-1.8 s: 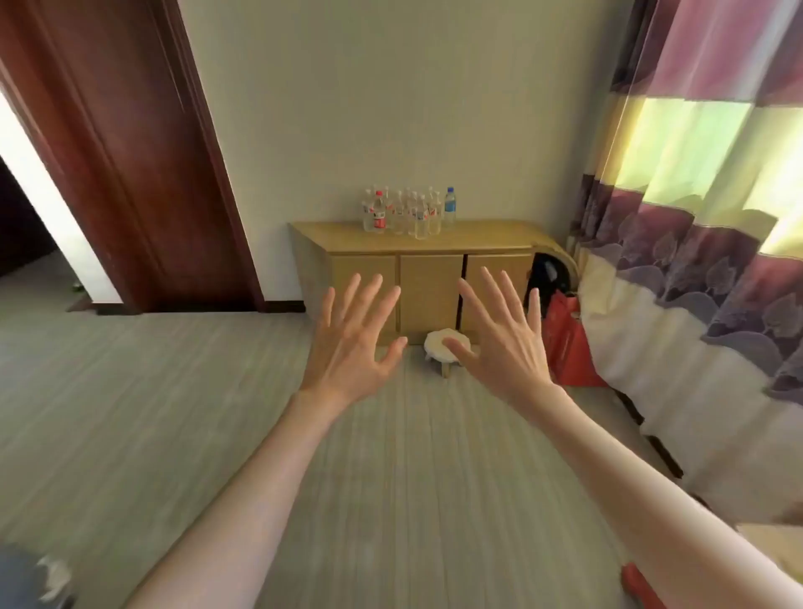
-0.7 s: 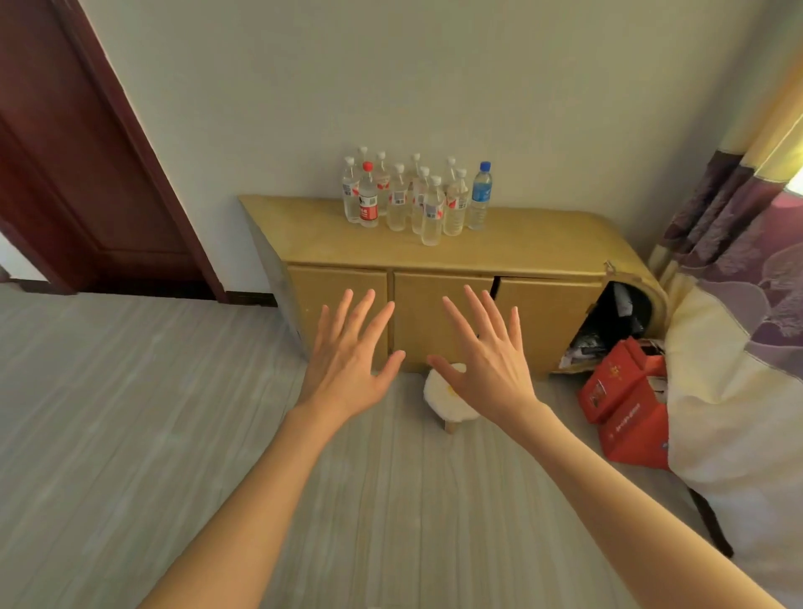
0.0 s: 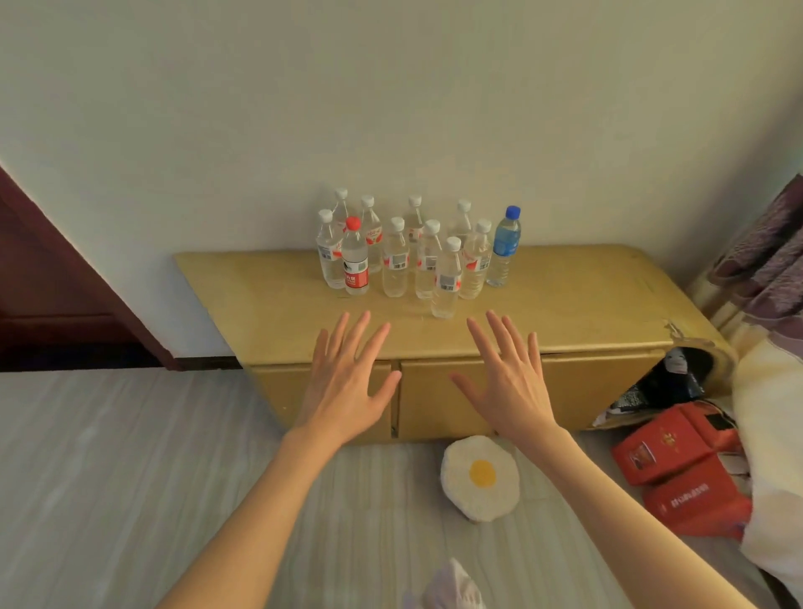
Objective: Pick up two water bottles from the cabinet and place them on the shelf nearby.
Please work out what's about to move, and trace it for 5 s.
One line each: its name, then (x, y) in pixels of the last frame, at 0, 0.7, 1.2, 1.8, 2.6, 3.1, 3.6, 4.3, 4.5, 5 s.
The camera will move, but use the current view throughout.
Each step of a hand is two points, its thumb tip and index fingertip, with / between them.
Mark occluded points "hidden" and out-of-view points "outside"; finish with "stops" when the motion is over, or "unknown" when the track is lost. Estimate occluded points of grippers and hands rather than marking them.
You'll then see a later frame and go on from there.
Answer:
clear water bottle with white cap: (395, 260) (395, 260) (400, 261) (423, 278) outside hidden hidden hidden hidden hidden
clear water bottle with white cap: (447, 279) (447, 279) (445, 281) (470, 318) outside hidden hidden hidden hidden hidden
left hand: (398, 370)/(384, 318) (398, 236)/(402, 207) (391, 242)/(405, 229) (428, 250)/(440, 242) outside unknown
right hand: (451, 370)/(471, 315) (442, 245)/(451, 218) (446, 258)/(449, 243) (475, 288)/(488, 278) outside unknown

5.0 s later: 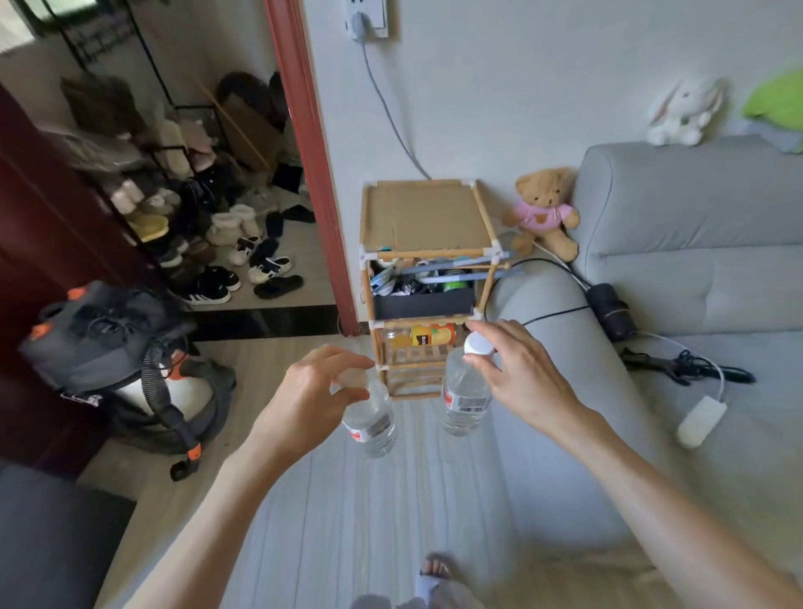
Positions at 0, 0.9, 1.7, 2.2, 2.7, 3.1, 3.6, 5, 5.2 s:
clear water bottle with white cap: (368, 417) (391, 152) (396, 128) (397, 131) (397, 134) (399, 133) (389, 133) (403, 136) (403, 139)
clear water bottle with white cap: (467, 388) (427, 130) (417, 113) (417, 114) (417, 121) (419, 122) (419, 122) (425, 131) (425, 128)
left hand: (360, 389)/(372, 362) (393, 139)/(399, 128) (395, 117)/(399, 106) (403, 117)/(392, 112) (393, 114)/(395, 108) (396, 123)/(406, 117) (389, 118)/(390, 109) (402, 148)/(395, 119) (402, 148)/(390, 137)
right hand: (468, 354)/(468, 320) (433, 132)/(433, 123) (413, 116)/(412, 109) (409, 115)/(420, 109) (417, 115)/(418, 112) (416, 114)/(420, 111) (418, 113)/(416, 110) (426, 158)/(432, 147) (426, 155)/(431, 143)

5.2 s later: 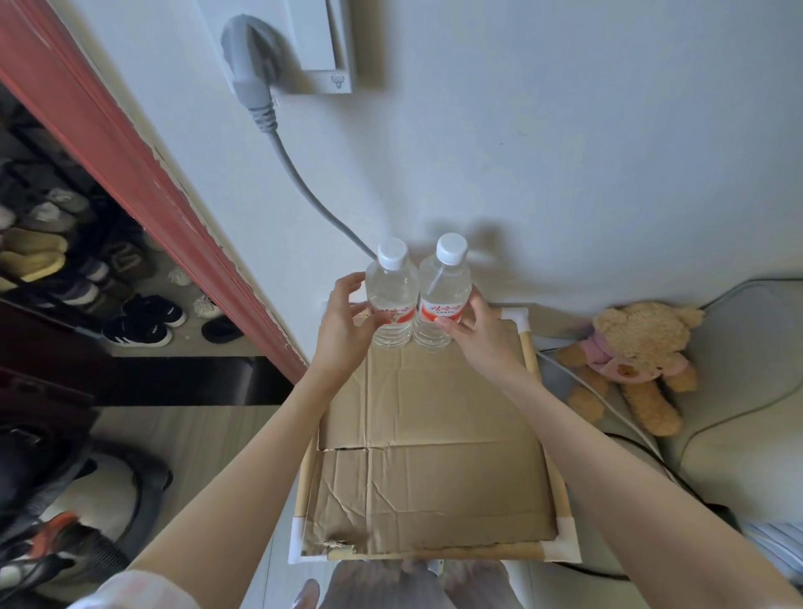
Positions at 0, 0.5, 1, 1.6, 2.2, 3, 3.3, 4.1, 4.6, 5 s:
left hand: (391, 311)/(367, 275) (392, 334)/(369, 293) (387, 344)/(373, 293) (393, 345)/(367, 291) (317, 545)/(294, 489) unknown
right hand: (442, 318)/(453, 280) (428, 336)/(450, 296) (429, 336)/(450, 295) (419, 345)/(449, 311) (380, 489)/(369, 432) unknown

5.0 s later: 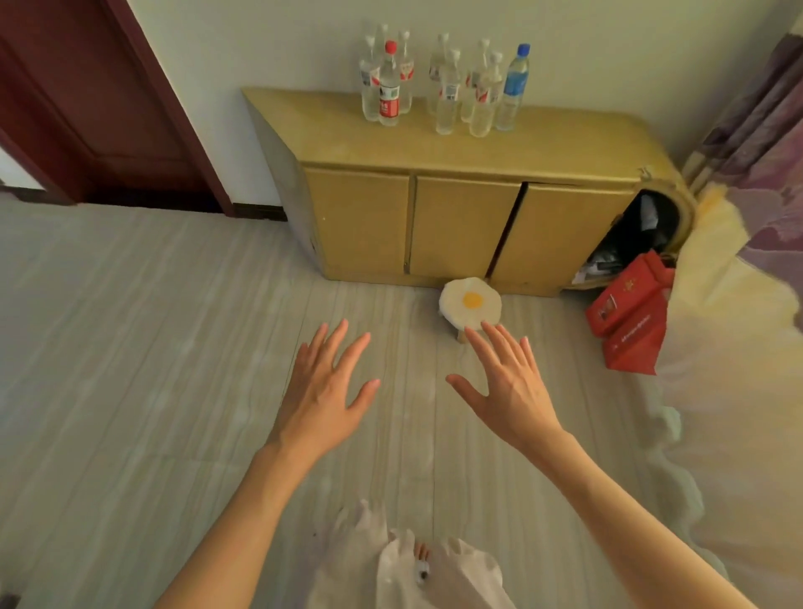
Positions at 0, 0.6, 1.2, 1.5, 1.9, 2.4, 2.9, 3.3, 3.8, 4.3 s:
clear water bottle with white cap: (370, 82) (370, 82) (370, 82) (370, 82) (375, 83) (388, 103) (427, 174) (410, 367) outside hidden
water bottle with red cap: (389, 85) (389, 85) (389, 85) (389, 85) (389, 86) (417, 102) (436, 219) (348, 446) outside hidden
left hand: (375, 378)/(363, 333) (346, 139)/(341, 130) (359, 56)/(350, 52) (365, 37)/(364, 19) (364, 48)/(379, 43) (388, 66)/(399, 62) (418, 135)/(434, 127) (399, 333)/(418, 342) outside unknown
right hand: (449, 375)/(468, 322) (401, 149)/(419, 126) (395, 61)/(407, 48) (392, 40)/(400, 28) (388, 51)/(390, 47) (415, 63)/(426, 62) (429, 173)/(441, 177) (350, 410)/(338, 442) outside unknown

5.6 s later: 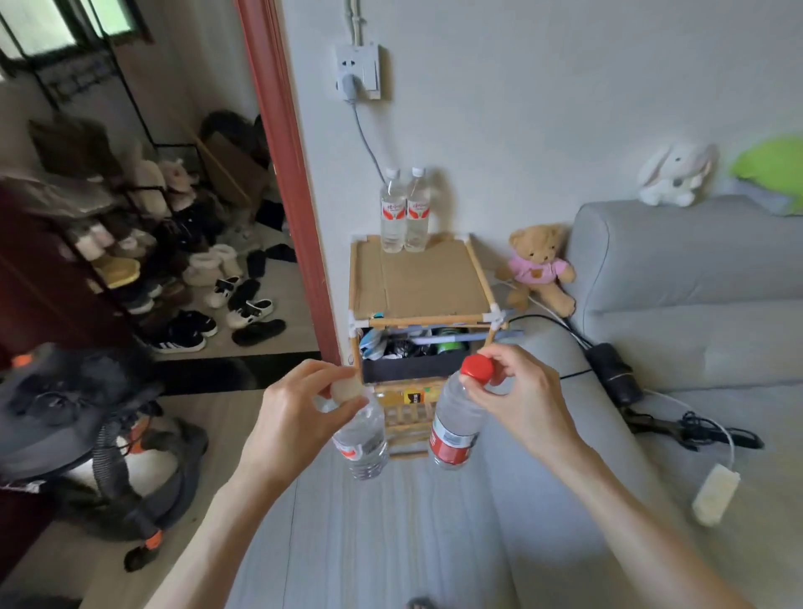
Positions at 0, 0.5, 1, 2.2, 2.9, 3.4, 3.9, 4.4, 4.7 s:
clear water bottle with white cap: (359, 432) (381, 251) (397, 211) (407, 206) (403, 208) (402, 211) (398, 207) (394, 215) (389, 232)
water bottle with red cap: (459, 414) (438, 251) (445, 202) (443, 192) (442, 196) (442, 197) (441, 195) (443, 200) (443, 212)
left hand: (361, 404)/(356, 375) (389, 228)/(385, 214) (403, 196)/(401, 184) (412, 188)/(408, 177) (403, 188)/(406, 178) (402, 186)/(405, 179) (396, 182)/(398, 169) (407, 224)/(382, 205) (400, 247)/(385, 239)
right hand: (464, 382)/(476, 362) (446, 232)/(452, 219) (449, 189)/(454, 182) (438, 175)/(441, 170) (437, 171)/(449, 168) (442, 173)/(445, 168) (437, 175)/(440, 167) (447, 201)/(448, 200) (434, 237)/(445, 231)

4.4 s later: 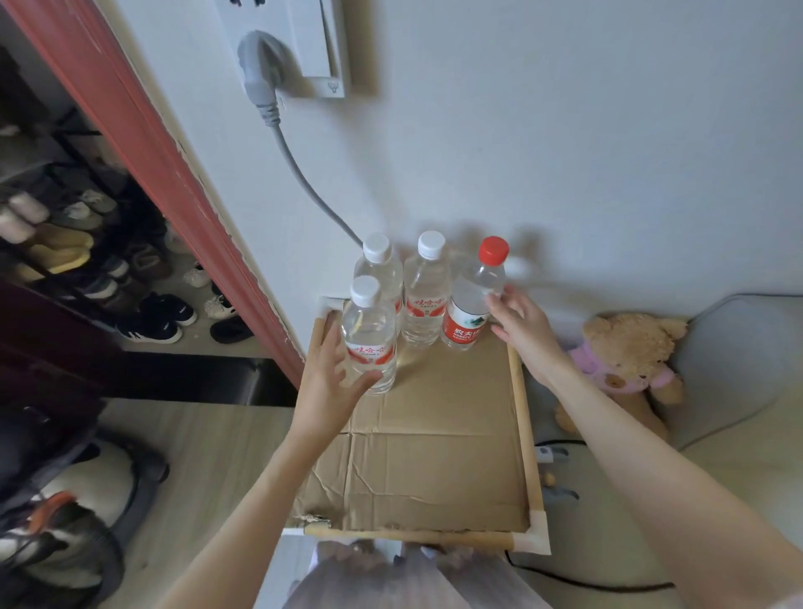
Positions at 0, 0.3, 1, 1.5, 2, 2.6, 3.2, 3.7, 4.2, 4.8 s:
left hand: (390, 367)/(350, 309) (382, 376)/(359, 348) (388, 361)/(364, 342) (355, 357)/(340, 315) (376, 303)/(375, 313) (373, 301)/(368, 306) (355, 377)/(356, 328) (360, 371)/(346, 330) outside/(178, 596) unknown
right hand: (482, 300)/(485, 289) (451, 340)/(473, 318) (453, 337)/(480, 319) (431, 335)/(425, 327) (430, 327)/(423, 312) (429, 326)/(421, 322) (384, 365)/(383, 339) (385, 370)/(396, 343) (301, 535)/(290, 462) unknown

